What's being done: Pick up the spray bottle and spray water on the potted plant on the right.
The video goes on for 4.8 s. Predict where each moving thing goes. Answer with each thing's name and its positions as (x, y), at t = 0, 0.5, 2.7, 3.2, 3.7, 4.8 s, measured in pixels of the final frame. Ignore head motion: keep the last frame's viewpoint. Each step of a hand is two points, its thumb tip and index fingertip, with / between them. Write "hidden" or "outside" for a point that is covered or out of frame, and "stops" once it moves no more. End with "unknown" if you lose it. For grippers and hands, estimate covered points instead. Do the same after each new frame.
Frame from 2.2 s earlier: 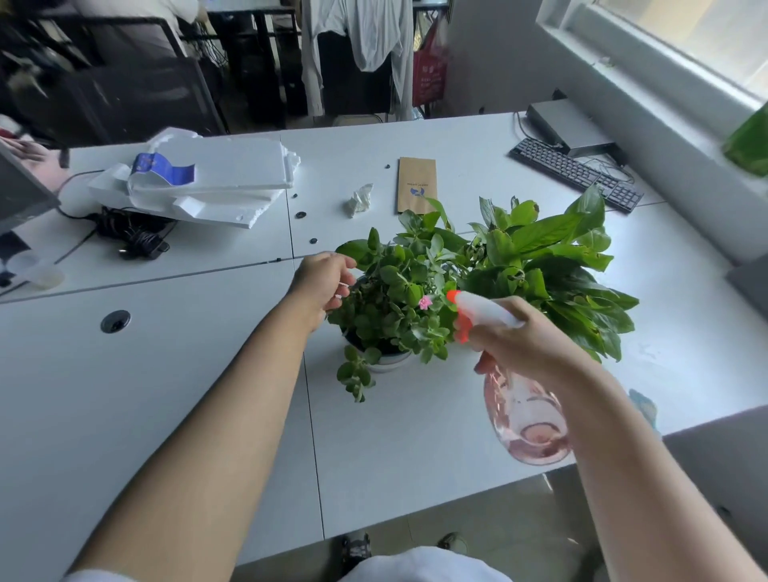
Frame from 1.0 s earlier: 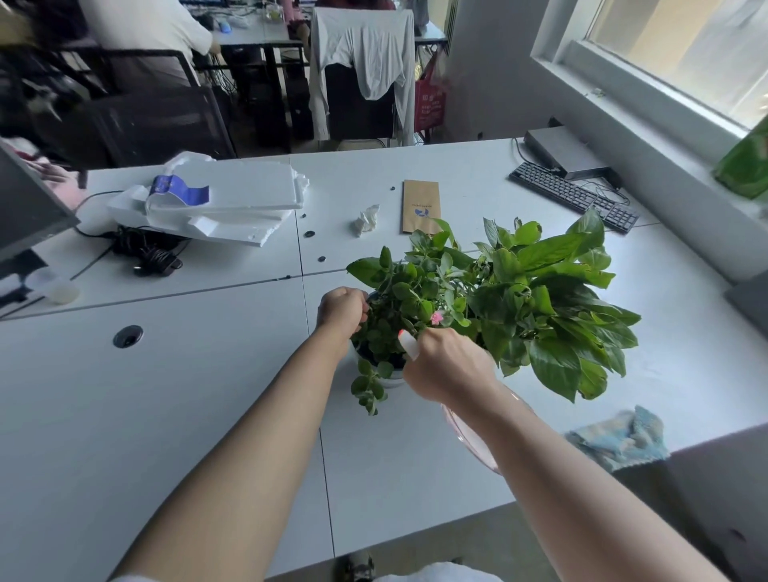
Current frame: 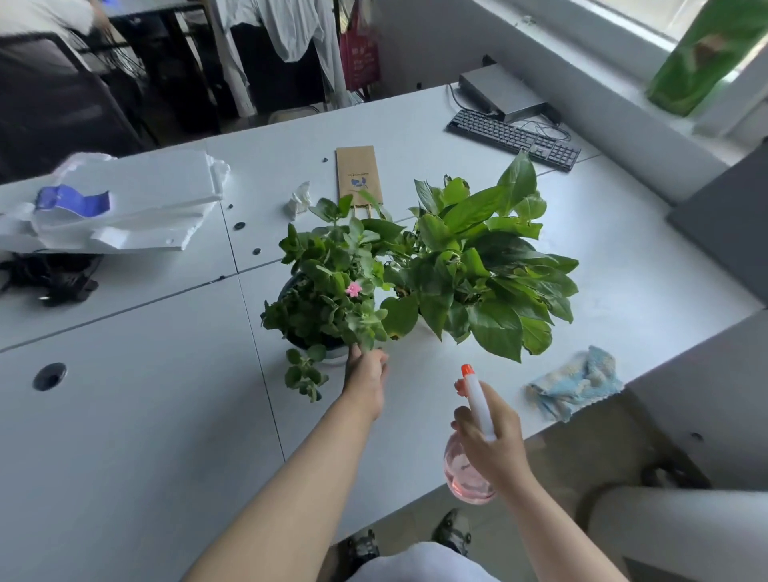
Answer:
pink spray bottle with white and red nozzle: (470, 450) (467, 444) (639, 374) (609, 385) (583, 393) (503, 383)
potted plant with pink flower: (331, 294) (295, 253) (316, 241) stops
potted broad-leaf pothos plant: (475, 264) (475, 264) hidden hidden (513, 261) (540, 245)
left hand: (383, 362)/(369, 336) (341, 322)/(329, 302) unknown
right hand: (463, 413)/(454, 392) (458, 405)/(451, 384) (614, 313)/(605, 320) (578, 324)/(582, 332) (555, 329)/(553, 335) (486, 330)/(486, 331)

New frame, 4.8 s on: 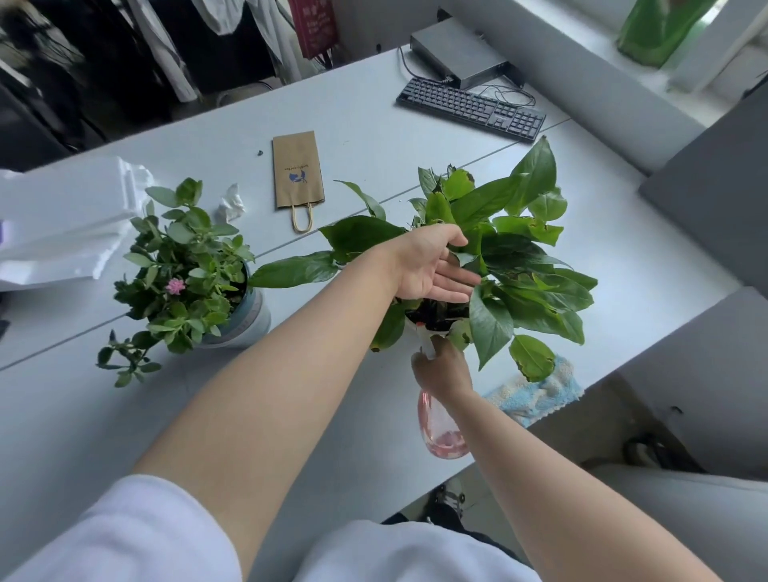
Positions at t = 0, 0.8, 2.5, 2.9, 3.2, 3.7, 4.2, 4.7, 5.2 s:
pink spray bottle with white and red nozzle: (439, 414) (452, 414) (475, 457) (479, 461) (469, 459) (469, 448) (470, 447) (462, 438) (456, 435)
potted broad-leaf pothos plant: (462, 264) (462, 264) hidden (428, 271) (450, 255) stops
right hand: (419, 355)/(423, 352) (439, 359)/(437, 361) (464, 404)/(463, 405) (465, 408)/(462, 409) (453, 392)/(452, 394) (453, 393)/(452, 392) (450, 390)/(454, 394) (450, 379)/(453, 384) (442, 374)/(445, 381)

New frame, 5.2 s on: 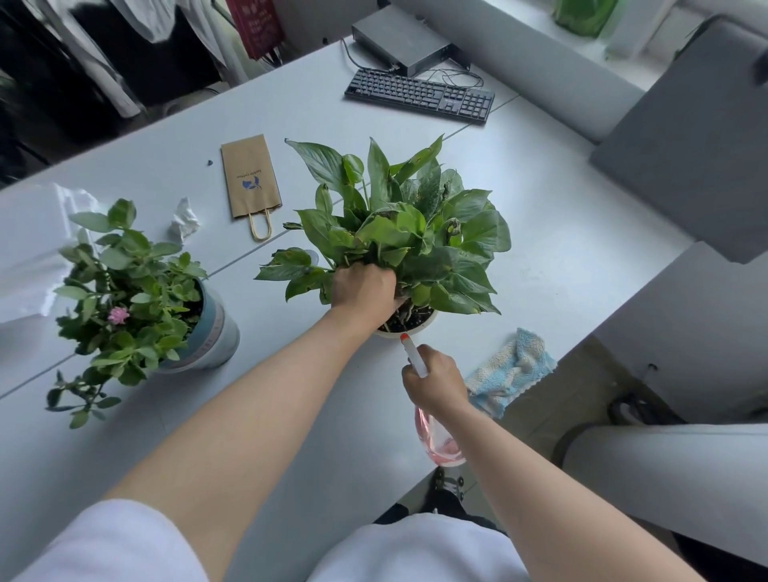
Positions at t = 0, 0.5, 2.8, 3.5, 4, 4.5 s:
pink spray bottle with white and red nozzle: (433, 425) (427, 417) (460, 465) (427, 420) (421, 412) (428, 407)
potted broad-leaf pothos plant: (394, 240) (394, 240) (362, 273) (358, 253) stops
left hand: (408, 290)/(376, 286) (406, 291)/(376, 285) (377, 328)/(388, 329) (351, 323)/(356, 322) (348, 313)/(365, 313) (344, 312)/(364, 314)
right hand: (413, 367)/(418, 373) (406, 359)/(413, 363) (436, 414)/(435, 419) (400, 371)/(404, 373) (395, 357)/(399, 363) (408, 351)/(410, 359)

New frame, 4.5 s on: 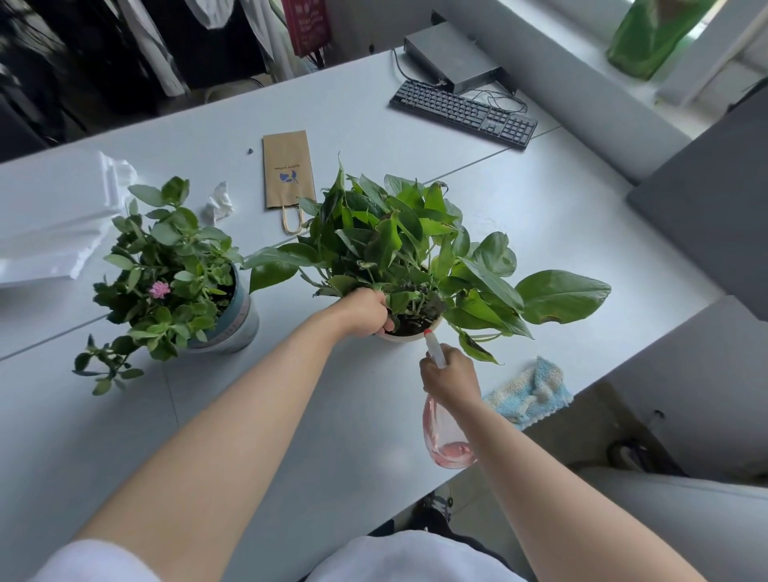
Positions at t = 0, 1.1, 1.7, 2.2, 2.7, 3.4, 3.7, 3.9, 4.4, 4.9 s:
pink spray bottle with white and red nozzle: (445, 424) (442, 427) (453, 455) (470, 475) (463, 462) (445, 440) (447, 438) (451, 439) (455, 441) (446, 438)
potted broad-leaf pothos plant: (402, 258) (402, 258) (402, 258) (406, 273) (426, 277) (431, 263) stops
left hand: (375, 317)/(394, 322) (377, 319)/(392, 325) (360, 390)/(365, 392) (395, 345)/(401, 346) (423, 349)/(432, 341) (413, 321)/(434, 326) (413, 324)/(432, 327) (414, 322)/(433, 323) stops
right hand: (430, 365)/(431, 372) (422, 369)/(426, 378) (439, 391)/(437, 397) (454, 406)/(454, 411) (446, 399)/(446, 404) (432, 378)/(441, 387) (436, 375)/(443, 384) (441, 377)/(448, 384) (450, 378)/(456, 387) (436, 378)/(441, 386)

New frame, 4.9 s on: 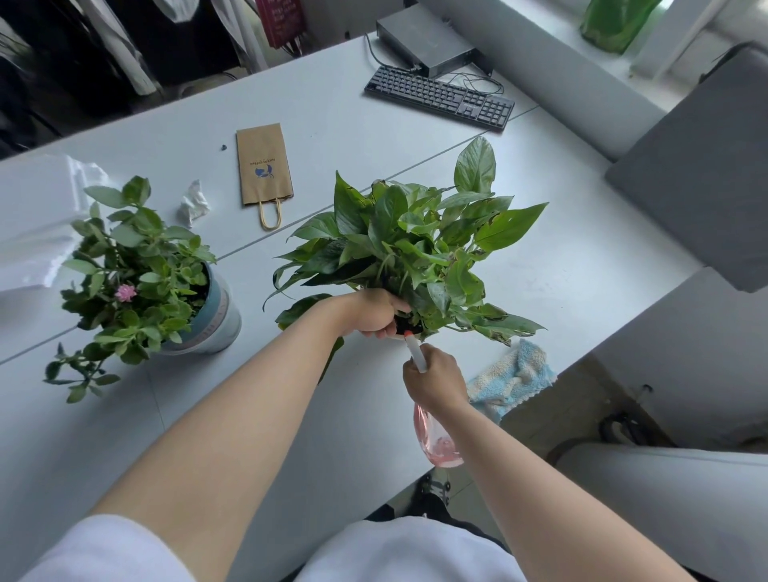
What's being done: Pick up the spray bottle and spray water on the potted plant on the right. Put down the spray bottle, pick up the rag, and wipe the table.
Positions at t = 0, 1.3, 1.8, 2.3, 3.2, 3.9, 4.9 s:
pink spray bottle with white and red nozzle: (433, 425) (554, 328) (558, 306) (552, 314) stops
potted plant with pink flower: (154, 284) (154, 284) (154, 284) (154, 284) (154, 284) (154, 284) (159, 307)
potted broad-leaf pothos plant: (406, 252) (393, 275) (407, 244) (460, 188) (449, 225) stops
blue and white rag: (512, 378) (512, 378) (512, 378) (509, 370) (363, 324) (196, 428) (364, 248)
left hand: (387, 314)/(409, 308) (425, 349)/(409, 341) (430, 319)/(415, 312) (465, 264)/(469, 264) (295, 394)/(294, 376) (153, 425)/(145, 408) (230, 325)/(199, 332)
right hand: (417, 366)/(421, 374) (581, 293)/(577, 302) (566, 315)/(589, 311) (495, 379)/(510, 361) (347, 344)/(355, 314) (201, 473)/(188, 458) (361, 254)/(379, 233)

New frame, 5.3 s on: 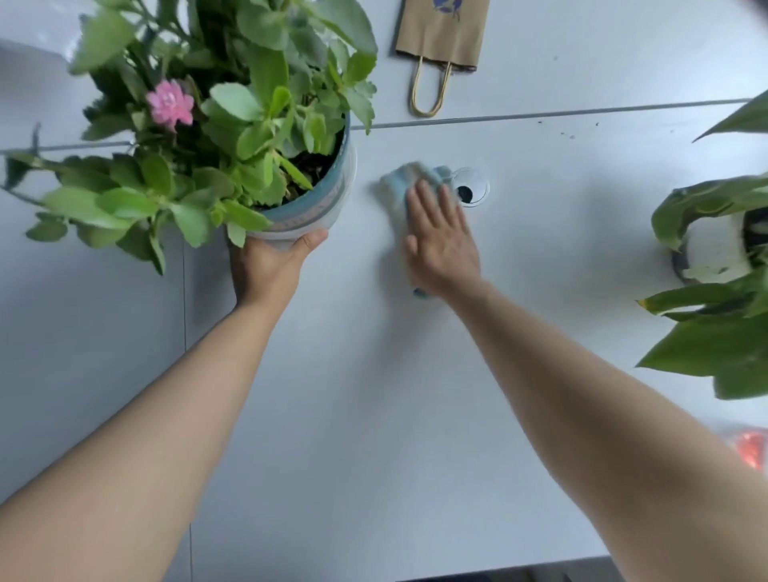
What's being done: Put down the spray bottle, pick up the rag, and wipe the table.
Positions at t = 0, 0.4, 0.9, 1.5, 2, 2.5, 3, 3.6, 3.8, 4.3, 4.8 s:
potted plant with pink flower: (246, 126) (324, 79) (341, 156) stops
blue and white rag: (422, 210) (399, 307) (315, 228) (188, 308) (187, 468) (279, 529) (580, 499) (225, 418) (219, 355) (507, 418) (510, 477)
left hand: (327, 224)/(261, 199) (336, 201)/(298, 171) (150, 304)/(143, 284) (92, 327)/(98, 303) (89, 395)/(75, 370) (234, 500)/(219, 447) (406, 486)/(387, 435) (174, 433)/(162, 389) (190, 403)/(177, 361) (379, 423)/(366, 371) (526, 467)/(502, 411)
right hand: (410, 236)/(415, 189) (394, 332)/(394, 299) (296, 249)/(312, 209) (186, 337)/(187, 297) (182, 517)/(172, 465) (270, 573)/(252, 524) (553, 501)/(569, 458) (225, 466)/(208, 417) (212, 393)/(222, 340) (482, 415)/(515, 386) (461, 494)/(495, 453)

